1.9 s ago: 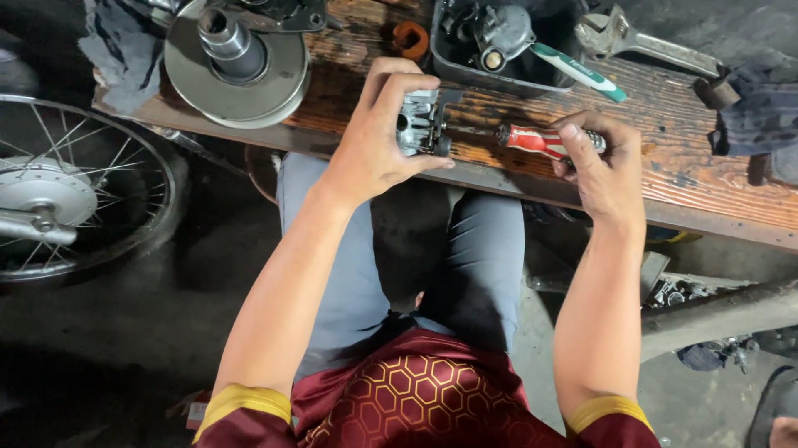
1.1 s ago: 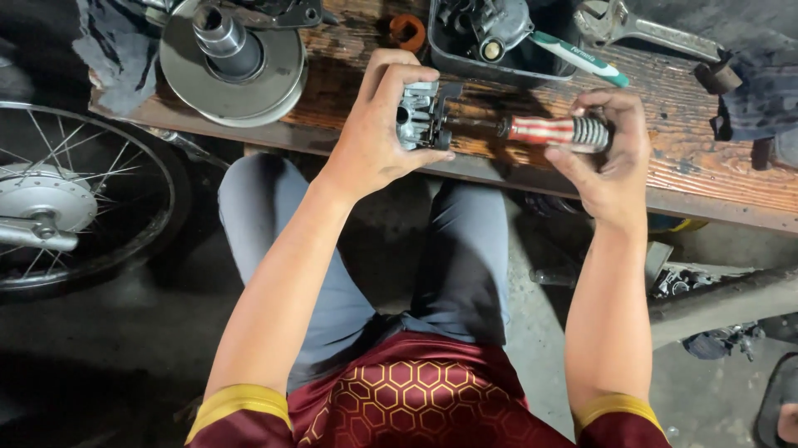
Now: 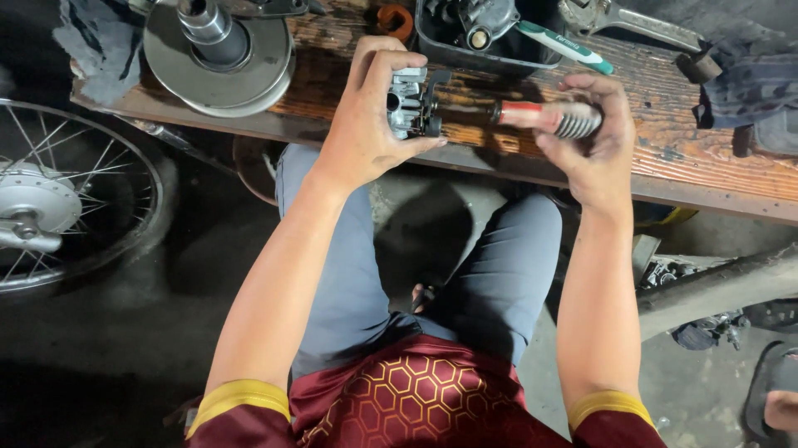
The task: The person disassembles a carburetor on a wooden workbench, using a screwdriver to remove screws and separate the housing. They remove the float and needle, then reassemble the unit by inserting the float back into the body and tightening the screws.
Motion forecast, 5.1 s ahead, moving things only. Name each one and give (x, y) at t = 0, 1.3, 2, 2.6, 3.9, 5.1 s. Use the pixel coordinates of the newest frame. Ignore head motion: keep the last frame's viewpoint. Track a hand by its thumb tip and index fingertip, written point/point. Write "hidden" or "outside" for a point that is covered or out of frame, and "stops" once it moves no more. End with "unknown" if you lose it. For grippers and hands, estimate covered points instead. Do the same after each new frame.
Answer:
right hand: (540, 143)/(576, 81) (551, 138)/(577, 80) (559, 127)/(579, 83) (574, 115)/(561, 98) (549, 134)/(577, 81) (459, 112)/(456, 110)

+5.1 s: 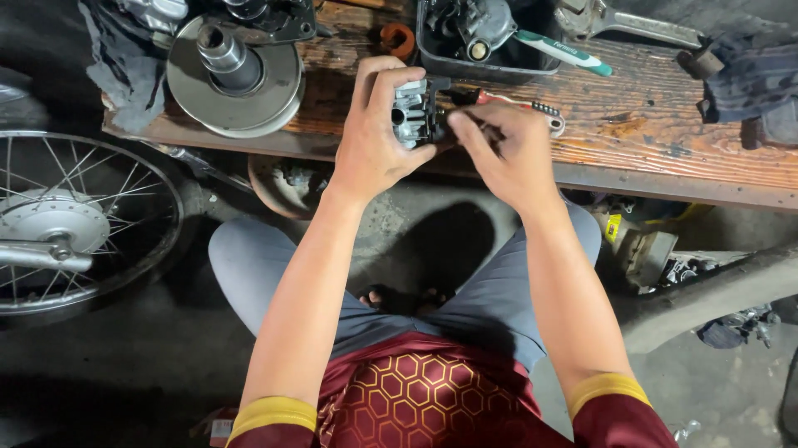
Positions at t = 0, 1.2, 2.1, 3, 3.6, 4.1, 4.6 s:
silver carburetor body: (415, 113) (412, 113) (413, 113) (408, 117) (399, 117) (359, 105) (393, 109)
small black lever bracket: (438, 88) (436, 89) (438, 89) (433, 84) (422, 83) (368, 58) (413, 76)
left hand: (429, 146)/(418, 74) (435, 148)/(418, 74) (433, 145)/(416, 73) (433, 151)/(430, 111) (435, 144)/(418, 110) (410, 113)/(367, 89) (425, 134)/(413, 101)
right hand: (459, 119)/(455, 117) (447, 114)/(447, 120) (450, 116)/(449, 114) (448, 115)/(442, 106) (456, 104)/(452, 92) (427, 107)/(418, 88) (432, 126)/(431, 99)

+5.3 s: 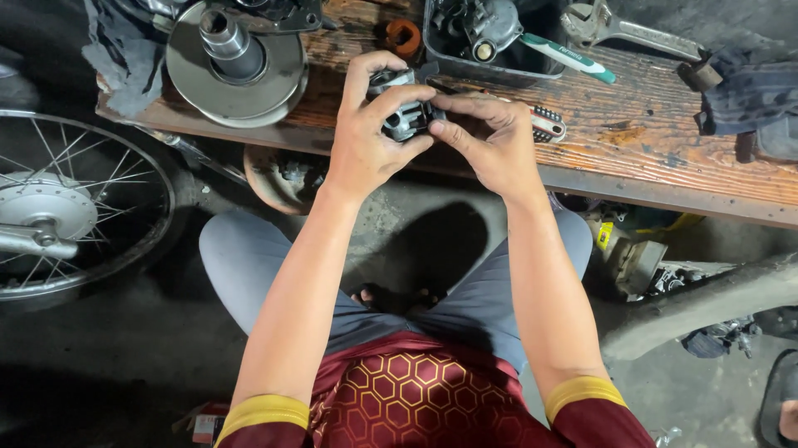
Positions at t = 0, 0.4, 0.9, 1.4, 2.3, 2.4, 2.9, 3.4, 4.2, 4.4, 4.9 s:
silver carburetor body: (403, 108) (404, 111) (407, 109) (408, 108) (416, 115) (417, 117) (421, 112) stops
left hand: (432, 139)/(429, 95) (432, 138)/(428, 79) (428, 136)/(432, 76) (425, 139)/(418, 59) (438, 138)/(412, 92) (444, 143)/(412, 96) (441, 114)/(433, 74) (438, 99)/(434, 88) (441, 102)/(440, 92) (442, 101)/(440, 91) (443, 97)/(443, 86)
right hand: (434, 130)/(435, 102) (437, 119)/(438, 97) (445, 114)/(442, 98) (442, 127)/(444, 96) (453, 127)/(456, 94) (452, 127)/(457, 95) (450, 124)/(455, 88) (451, 122)/(467, 80) (449, 118)/(459, 84) stops

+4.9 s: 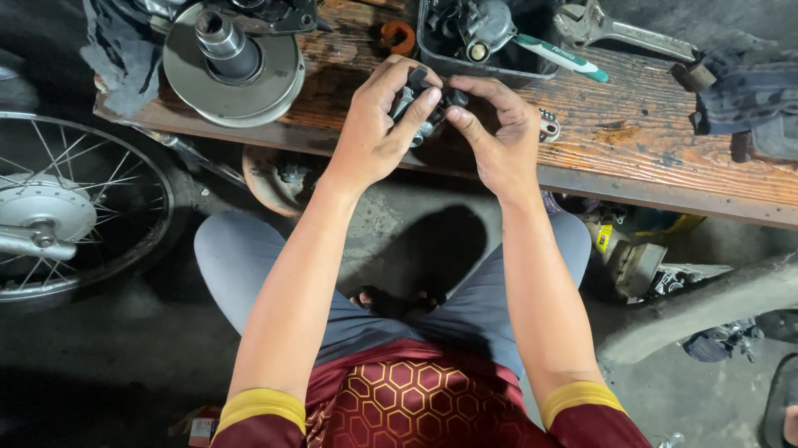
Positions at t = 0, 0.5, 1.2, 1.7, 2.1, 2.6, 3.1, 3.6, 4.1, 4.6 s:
small black lever bracket: (419, 80) (428, 69) (408, 94) (363, 64) (358, 90) (347, 91) hidden hidden hidden hidden
left hand: (437, 98)/(437, 87) (438, 85)/(443, 66) (419, 113)/(405, 93) (376, 71)/(361, 62) (353, 116)/(354, 78) (445, 147)/(438, 91) (436, 129)/(431, 97) (431, 118)/(428, 82) (443, 129)/(437, 92) (437, 130)/(430, 97)

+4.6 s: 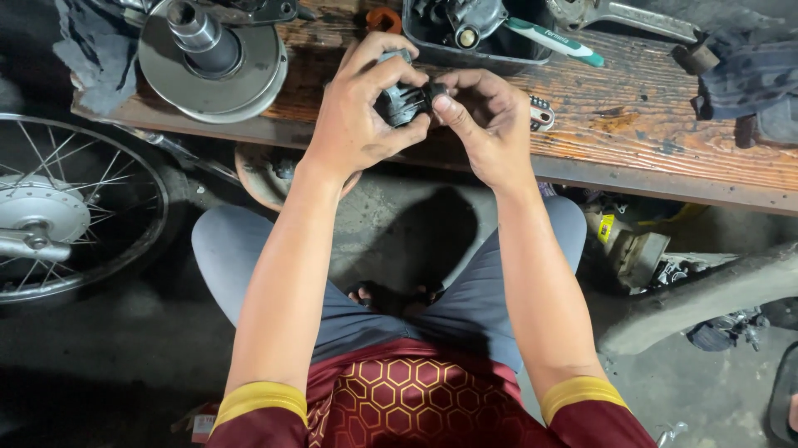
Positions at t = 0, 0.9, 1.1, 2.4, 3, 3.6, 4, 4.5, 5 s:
silver carburetor body: (403, 95) (400, 97) (400, 98) (400, 104) (398, 109) (399, 110) (403, 125) stops
left hand: (426, 123)/(417, 89) (422, 124)/(410, 93) (423, 124)/(410, 91) (412, 129)/(407, 85) (417, 131)/(398, 78) (426, 141)/(401, 74) (434, 156)/(420, 101) (438, 166)/(431, 111) (439, 163)/(403, 109)
right hand: (438, 105)/(443, 87) (434, 110)/(430, 92) (438, 105)/(431, 93) (427, 108)/(425, 100) (433, 93)/(424, 87) (445, 97)/(442, 86) (452, 105)/(443, 99) (466, 97)/(462, 133) (457, 117)/(446, 108)

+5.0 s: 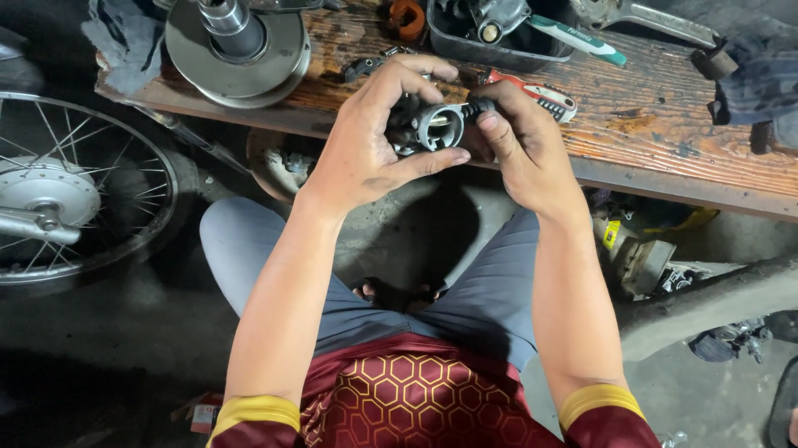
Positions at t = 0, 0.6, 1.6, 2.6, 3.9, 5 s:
silver carburetor body: (430, 124) (459, 149) (460, 137) (452, 131) (420, 137) (421, 138)
left hand: (464, 163)/(432, 107) (498, 164)/(480, 107) (499, 193)/(475, 118) (492, 193)/(473, 122) (441, 166)/(442, 132) (440, 165)/(442, 134)
right hand: (483, 117)/(471, 108) (504, 123)/(463, 121) (546, 119)/(540, 166) (519, 142)/(510, 118) (468, 165)/(478, 135) (470, 167)/(483, 130)

